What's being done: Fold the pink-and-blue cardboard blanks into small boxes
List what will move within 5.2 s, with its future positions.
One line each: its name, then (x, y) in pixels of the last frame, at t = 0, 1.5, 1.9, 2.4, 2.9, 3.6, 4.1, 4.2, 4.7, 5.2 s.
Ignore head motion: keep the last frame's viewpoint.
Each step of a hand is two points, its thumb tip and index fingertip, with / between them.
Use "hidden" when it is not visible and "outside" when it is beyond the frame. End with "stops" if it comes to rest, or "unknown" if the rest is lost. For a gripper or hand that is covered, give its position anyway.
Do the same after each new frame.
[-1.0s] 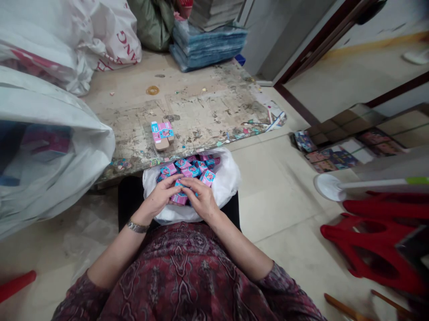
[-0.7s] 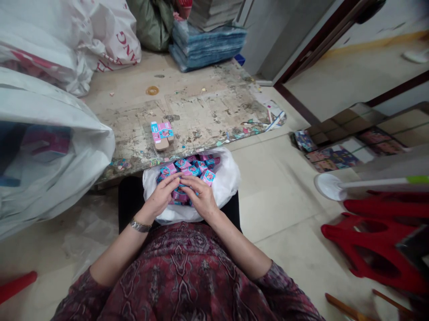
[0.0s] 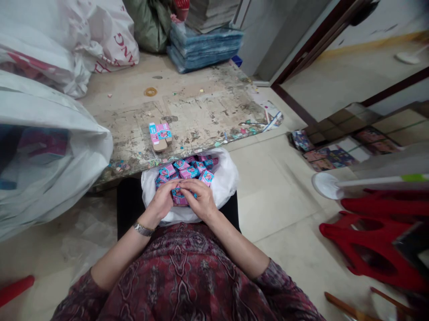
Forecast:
pink-and-blue cardboard box blank: (160, 135) (160, 135) (158, 135) (159, 135) (158, 137) (159, 137) (159, 135) (158, 135) (151, 147) (170, 170)
left hand: (177, 184)/(182, 181) (175, 186)/(177, 184) (174, 187)/(176, 185) (175, 187)/(176, 184) (173, 184)/(175, 181) (173, 184)/(175, 181) (164, 172)/(167, 168) (161, 166)/(165, 162) (154, 152)/(157, 155) (168, 170)/(172, 168)
right hand: (182, 188)/(176, 187) (158, 151)/(157, 145) (158, 152)/(154, 140) (157, 150)/(157, 145) (158, 147)/(158, 147) (152, 153)/(156, 140) (154, 144)/(159, 147) (155, 142)/(158, 145) (154, 172)/(151, 171) (176, 162)/(178, 166)

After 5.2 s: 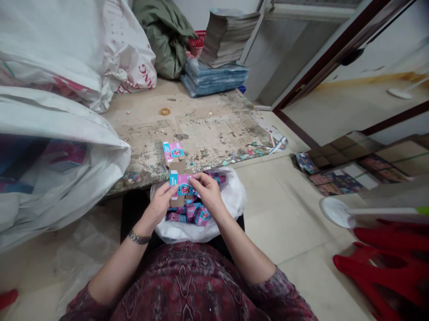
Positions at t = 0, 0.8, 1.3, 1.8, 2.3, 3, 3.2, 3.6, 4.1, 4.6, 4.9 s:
pink-and-blue cardboard box blank: (182, 185) (181, 186) (185, 190) (187, 189) (187, 192) (189, 193) (189, 193) (188, 194) (188, 196) (186, 199) (184, 200)
left hand: (180, 185)/(183, 184) (183, 191)/(184, 197) (180, 189)/(184, 190) (187, 197)/(187, 182) (188, 191)/(189, 189) (187, 191)/(189, 191) (188, 190)/(189, 190) (184, 188)/(190, 188) (177, 185)/(193, 184) (179, 193)/(188, 187) (180, 195)/(186, 188)
right hand: (188, 179)/(189, 182) (188, 186)/(187, 189) (189, 192)/(191, 194) (190, 191)/(192, 192) (195, 185)/(194, 181) (193, 190)/(200, 199) (193, 192)/(193, 189) (190, 195)/(189, 188) (191, 197)/(191, 183) (189, 201)/(186, 185) (186, 201)/(185, 186)

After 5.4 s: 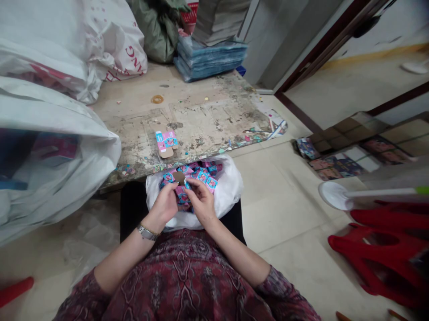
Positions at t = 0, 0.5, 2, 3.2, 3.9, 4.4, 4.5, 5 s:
pink-and-blue cardboard box blank: (181, 190) (179, 190) (180, 193) (182, 194) (187, 189) (187, 185) stops
left hand: (178, 184)/(184, 181) (177, 185)/(180, 182) (181, 189)/(181, 180) (185, 189)/(186, 178) (188, 192)/(184, 177) (181, 186)/(174, 168) (183, 184)/(178, 171) (190, 191)/(188, 180)
right hand: (185, 189)/(185, 181) (184, 189)/(179, 184) (183, 190)/(175, 188) (184, 194)/(178, 184) (193, 186)/(189, 176) (193, 187)/(193, 178) (194, 185)/(196, 177) (191, 187)/(189, 179)

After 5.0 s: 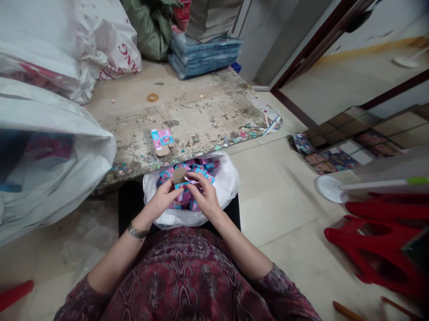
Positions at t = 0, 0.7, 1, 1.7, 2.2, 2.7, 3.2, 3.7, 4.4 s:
pink-and-blue cardboard box blank: (182, 181) (180, 186) (184, 187) (181, 192) (183, 190) (180, 191) (182, 193) (185, 197) hidden
right hand: (188, 185)/(186, 176) (187, 186)/(184, 188) (186, 189)/(187, 179) (183, 190)/(176, 190) (185, 188)/(181, 186) (183, 192)/(177, 188) (185, 195)/(179, 187) (188, 196)/(182, 191) (210, 181)/(211, 166)

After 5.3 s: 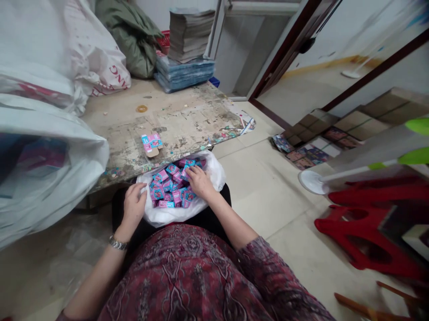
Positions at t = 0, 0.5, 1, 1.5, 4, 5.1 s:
white woven sack of folded boxes: (179, 188) (178, 188) (178, 189) (183, 193) (184, 196) (173, 240)
left hand: (145, 190)/(147, 186) (137, 186)/(133, 181) (150, 187)/(146, 185) (147, 189)/(144, 186) (148, 187)/(147, 190) (119, 244)/(118, 241)
right hand: (188, 178)/(184, 170) (209, 180)/(211, 169) (210, 174)/(215, 169) (222, 183)/(222, 183) (208, 177)/(210, 181) (199, 193)/(201, 190)

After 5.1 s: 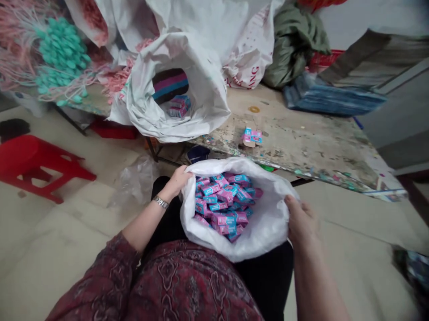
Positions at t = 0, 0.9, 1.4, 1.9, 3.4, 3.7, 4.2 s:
white woven sack of folded boxes: (235, 208) (243, 210) (248, 205) (247, 204) (237, 194) (235, 193) (246, 190)
left hand: (194, 179)/(193, 177) (208, 179)/(208, 170) (221, 163)/(221, 155) (224, 165)/(219, 159) (209, 169)/(201, 163) (209, 183)/(202, 174) (209, 171)/(205, 163)
right hand: (281, 197)/(280, 199) (296, 206)/(292, 209) (317, 218)/(310, 221) (308, 217)/(297, 217) (296, 199)/(296, 198) (278, 186)/(290, 183) (326, 188)/(317, 189)

